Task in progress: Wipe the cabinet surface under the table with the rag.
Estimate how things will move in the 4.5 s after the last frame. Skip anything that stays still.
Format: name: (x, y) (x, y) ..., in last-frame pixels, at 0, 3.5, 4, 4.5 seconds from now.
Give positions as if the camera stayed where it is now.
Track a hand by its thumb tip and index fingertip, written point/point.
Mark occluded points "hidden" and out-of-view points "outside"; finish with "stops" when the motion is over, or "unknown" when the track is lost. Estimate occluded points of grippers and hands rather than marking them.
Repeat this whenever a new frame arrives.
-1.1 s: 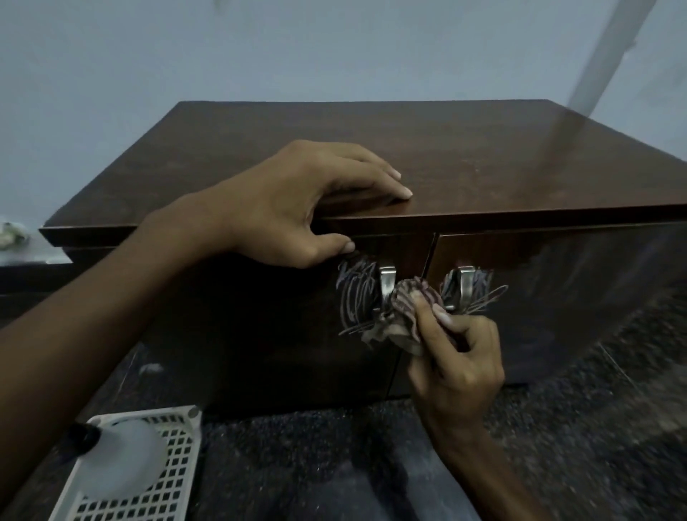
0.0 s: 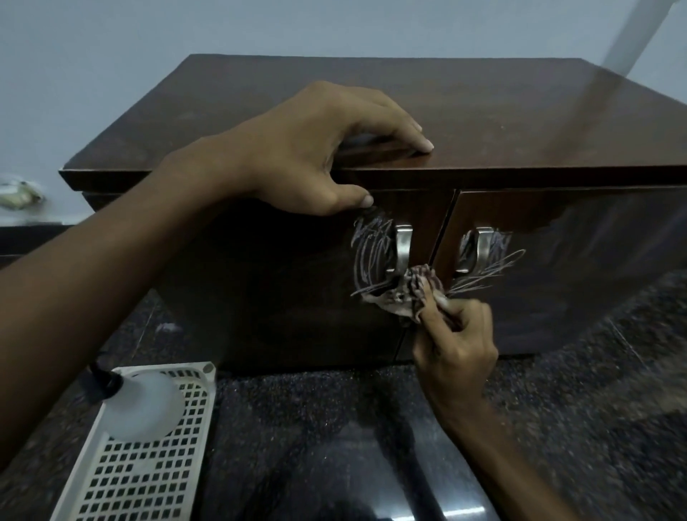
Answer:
striped checkered rag: (410, 293) hidden hidden (357, 288)

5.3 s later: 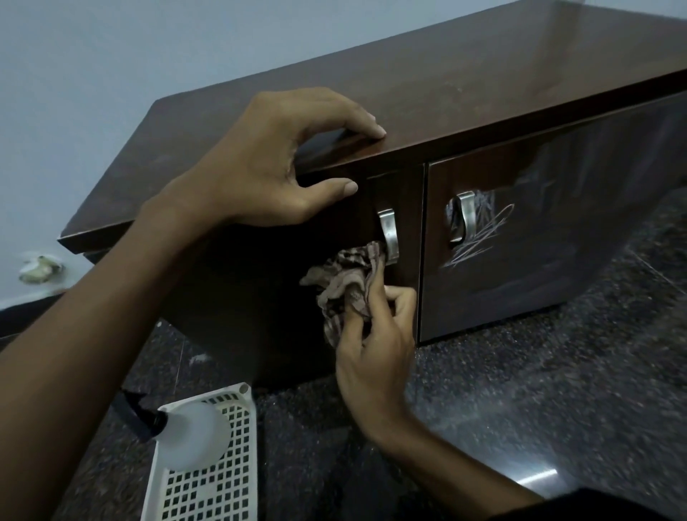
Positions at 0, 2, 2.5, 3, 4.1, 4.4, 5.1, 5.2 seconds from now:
striped checkered rag: (346, 285) hidden hidden (436, 300) (466, 275) (505, 220) (508, 192) (505, 196)

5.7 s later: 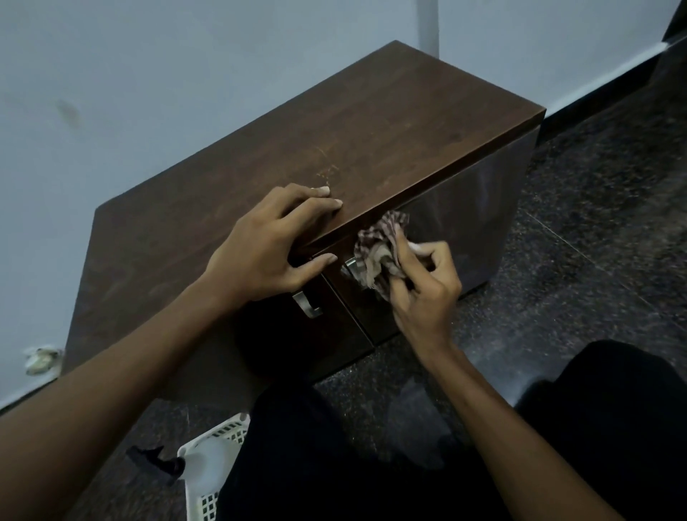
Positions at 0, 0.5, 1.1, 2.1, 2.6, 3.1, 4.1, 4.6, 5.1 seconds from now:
striped checkered rag: (378, 252) (395, 263) (419, 259) (378, 262) (371, 264) (371, 270) (368, 270) (383, 298) (370, 296)
right hand: (400, 258)/(405, 227) (410, 263)/(413, 238) (431, 268)/(425, 267) (398, 264)/(400, 236) (392, 267)/(384, 238) (392, 274)/(387, 250) (388, 271)/(381, 246) (405, 300)/(406, 275) (384, 300)/(380, 300)

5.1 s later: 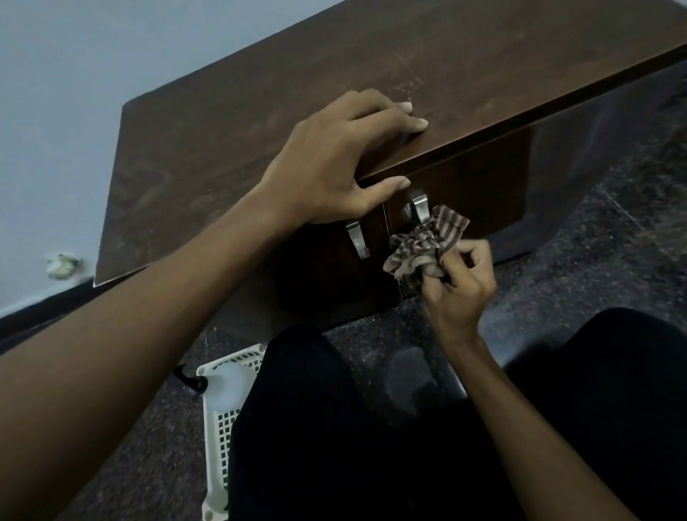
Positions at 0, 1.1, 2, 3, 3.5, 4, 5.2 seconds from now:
striped checkered rag: (425, 245) (422, 236) (399, 278) (365, 276) (358, 266) (361, 247) (372, 273)
left hand: (406, 176)/(416, 120) (405, 175)/(415, 120) (406, 178)/(416, 120) (343, 203)/(355, 138) stops
right hand: (441, 251)/(436, 251) (439, 246)/(433, 255) (411, 287)/(409, 289) (386, 280)/(385, 263) (368, 269)/(378, 245) (375, 257)/(369, 208) (382, 270)/(371, 245)

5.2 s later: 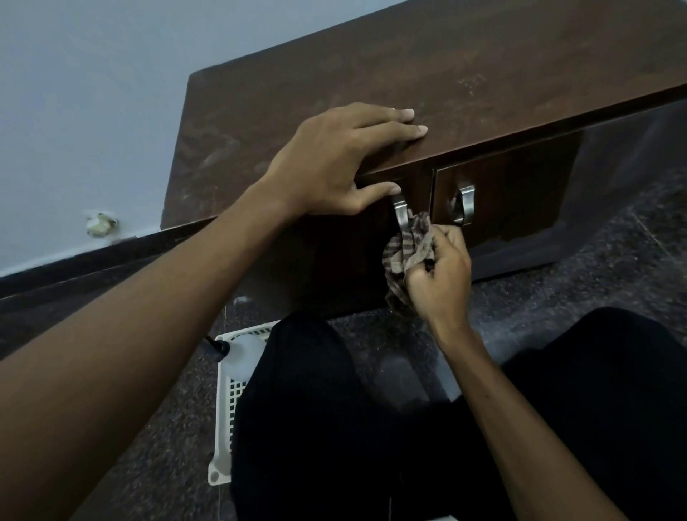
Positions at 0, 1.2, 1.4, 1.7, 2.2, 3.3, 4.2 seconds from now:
striped checkered rag: (408, 256) (400, 230) (410, 249) (410, 250) (427, 213) (417, 221) (430, 203)
right hand: (418, 254)/(410, 229) (425, 240)/(421, 203) (430, 261)/(424, 229) (430, 260)/(429, 224) (435, 233)/(460, 190) (430, 230)/(449, 190) (446, 208)/(475, 170)

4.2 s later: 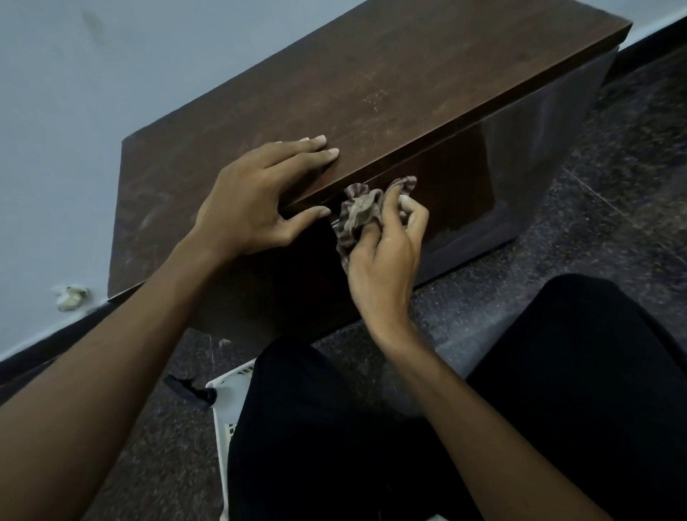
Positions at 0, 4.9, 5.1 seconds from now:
striped checkered rag: (363, 215) hidden (396, 237)

